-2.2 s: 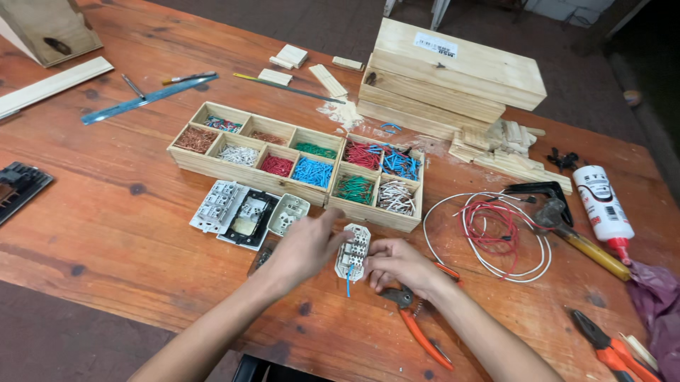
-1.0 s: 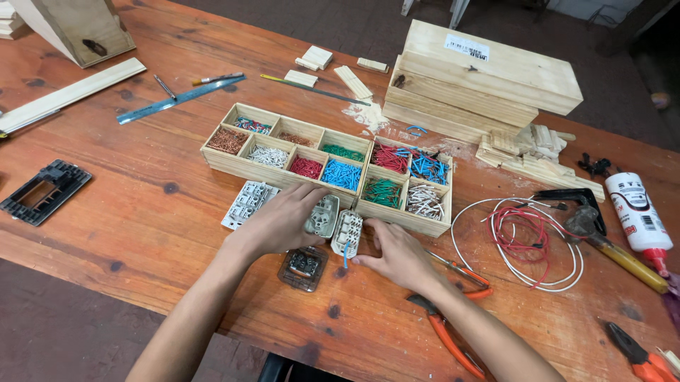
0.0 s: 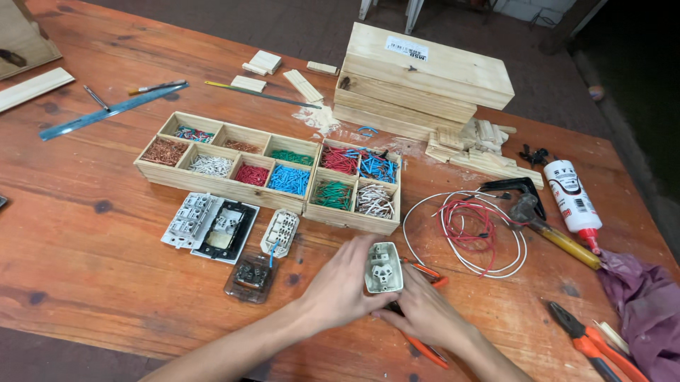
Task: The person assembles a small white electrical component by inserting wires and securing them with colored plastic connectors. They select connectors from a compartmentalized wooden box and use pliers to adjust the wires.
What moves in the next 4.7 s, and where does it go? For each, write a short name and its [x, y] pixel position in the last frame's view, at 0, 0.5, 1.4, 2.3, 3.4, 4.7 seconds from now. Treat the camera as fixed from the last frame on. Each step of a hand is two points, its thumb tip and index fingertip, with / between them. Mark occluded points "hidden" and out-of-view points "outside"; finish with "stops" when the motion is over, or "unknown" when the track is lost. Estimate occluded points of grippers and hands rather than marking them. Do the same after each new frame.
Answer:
white rectangular socket housing: [382, 267] [371, 277] stops
orange-handled pruning shears: [412, 337] [431, 316] stops
left hand: [395, 296]/[381, 240] [377, 307]/[375, 251] [372, 302]/[377, 252] [376, 272]/[367, 241] stops
right hand: [375, 313]/[377, 278] [403, 311]/[400, 273] [385, 278]/[386, 245] [375, 210]/[381, 204] [382, 203]/[390, 201] [368, 212]/[367, 207]

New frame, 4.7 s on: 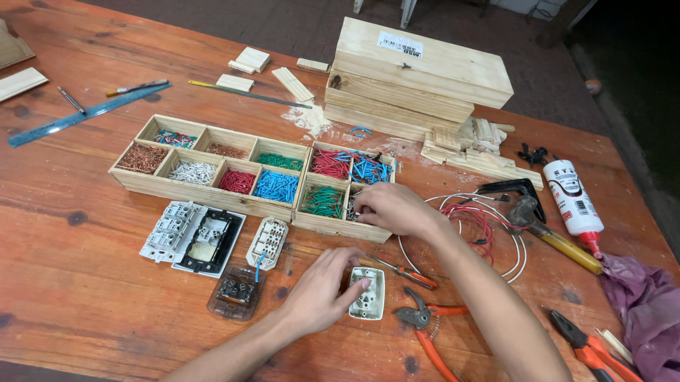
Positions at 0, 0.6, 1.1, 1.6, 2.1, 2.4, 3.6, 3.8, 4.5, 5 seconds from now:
short white wire piece: hidden [367, 191] [366, 230] [360, 257] [369, 229] [371, 203] hidden hidden hidden hidden
left hand: [368, 283]/[363, 257] [366, 281]/[361, 257] [357, 265]/[356, 253] [350, 256]/[356, 270] [342, 251]/[349, 253] [347, 253]/[350, 271] stops
right hand: [360, 218]/[359, 213] [373, 193]/[370, 191] [370, 225]/[367, 219] [365, 256]/[360, 253] [383, 231]/[381, 227] [375, 206]/[372, 199] [379, 188]/[382, 185] [383, 191]/[387, 190] [378, 191]/[383, 185] [395, 181]/[399, 181]

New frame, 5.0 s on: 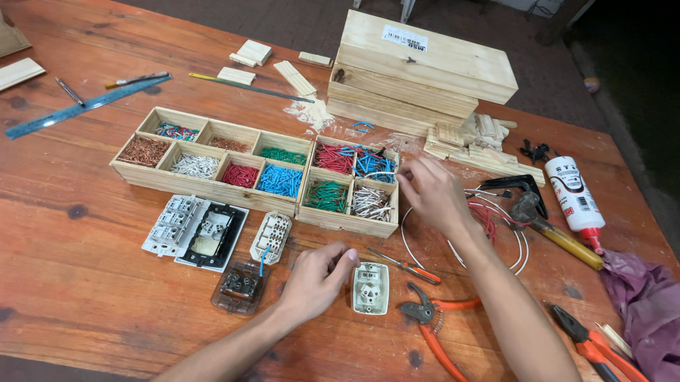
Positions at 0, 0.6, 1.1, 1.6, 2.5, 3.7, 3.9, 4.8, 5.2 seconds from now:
short white wire piece: [380, 174] [372, 193] hidden hidden hidden hidden hidden hidden hidden
short white wire with stripped end: hidden hidden hidden hidden [382, 176] [363, 254] [366, 260] [369, 264] [379, 270]
left hand: [354, 252]/[354, 271] [354, 252]/[353, 272] [355, 254]/[354, 273] [355, 254]/[354, 273] [353, 253]/[350, 265] [352, 250]/[355, 270] [356, 259]/[356, 270] [357, 254]/[349, 264] [372, 270]/[367, 271]
right hand: [400, 177]/[403, 176] [378, 198]/[378, 191] [381, 196]/[381, 195] [371, 190]/[367, 190] [408, 172]/[410, 172] [372, 252]/[370, 250] [375, 258]/[374, 260] [399, 260]/[390, 263] [375, 278]/[367, 262]

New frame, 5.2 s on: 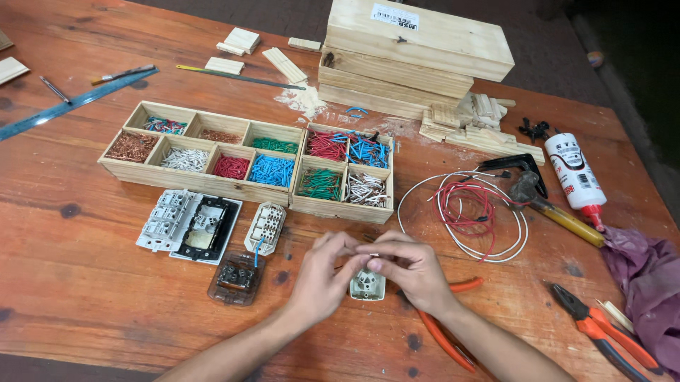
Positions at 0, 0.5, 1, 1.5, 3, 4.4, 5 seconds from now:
short white wire with stripped end: [373, 256] [401, 224] [390, 256] [396, 253] [385, 263] [382, 242] [377, 248]
left hand: [366, 257]/[361, 257] [369, 316]/[355, 226] [372, 316]/[376, 252] [376, 321]/[378, 252] [380, 309]/[372, 246] [371, 311]/[368, 248] [368, 314]/[372, 252]
right hand: [369, 265]/[360, 249] [410, 233]/[398, 222] [401, 251]/[391, 250] [396, 256]/[393, 254] [390, 269]/[396, 267] [381, 248]/[372, 235] [373, 266]/[368, 230]

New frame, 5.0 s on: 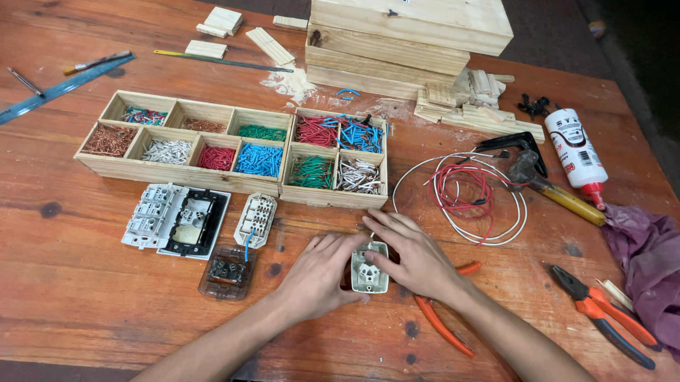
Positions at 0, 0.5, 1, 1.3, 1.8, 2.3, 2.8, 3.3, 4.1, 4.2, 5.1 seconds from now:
short white wire with stripped end: [372, 237] [377, 241] [381, 245] [384, 245] [393, 231] [385, 230] [383, 236] [370, 255] [369, 264] [370, 264] [369, 270]
left hand: [364, 304]/[367, 241] [364, 302]/[367, 239] [365, 299]/[364, 247] [366, 299]/[364, 246] [367, 300]/[363, 251] [369, 267]/[366, 249] [369, 261]/[362, 268] [365, 257]/[358, 274] [363, 262]/[358, 277] [365, 263]/[360, 278] [355, 267]/[350, 270]
right hand: [368, 255]/[362, 219] [383, 243]/[374, 232] [380, 253]/[383, 248] [389, 254]/[399, 258] [406, 227]/[403, 226] [386, 246]/[380, 246] [372, 255]/[380, 255] [376, 257]/[375, 249] [380, 265]/[374, 259] [373, 268]/[375, 259] [374, 268]/[392, 290]

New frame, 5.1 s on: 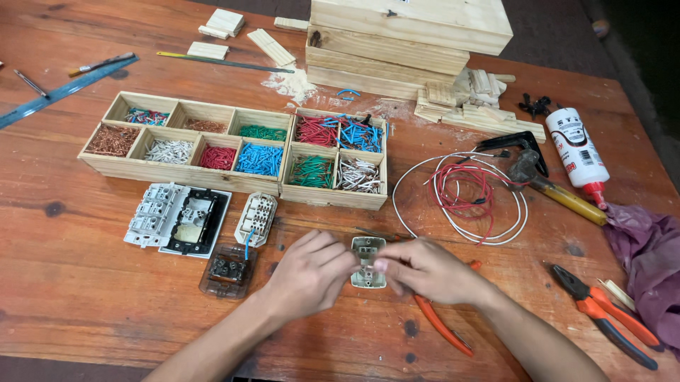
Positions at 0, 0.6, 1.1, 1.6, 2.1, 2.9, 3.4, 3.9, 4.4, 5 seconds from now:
white rectangular socket housing: [369, 262] [369, 262] [369, 262] [370, 258] [368, 258] [367, 252] [370, 250] stops
short white wire with stripped end: [369, 267] [373, 259] [385, 242] [390, 252] [384, 262] [384, 260] [386, 266] [388, 272] [391, 277] hidden
left hand: [355, 264]/[350, 267] [361, 260]/[353, 263] [366, 306]/[363, 225] [376, 285]/[365, 229] [378, 275]/[363, 233] [370, 271]/[361, 234] [371, 265]/[366, 229] [371, 262]/[368, 232] [372, 262]/[370, 231] [366, 257]/[371, 228]
right hand: [374, 265]/[392, 286] [383, 252]/[390, 259] [389, 245]/[393, 242] [385, 251]/[394, 252] [376, 257]/[390, 265] [378, 255]/[388, 265] [382, 253]/[387, 257] [381, 257]/[386, 262] [374, 254]/[384, 278] [379, 252]/[393, 258]

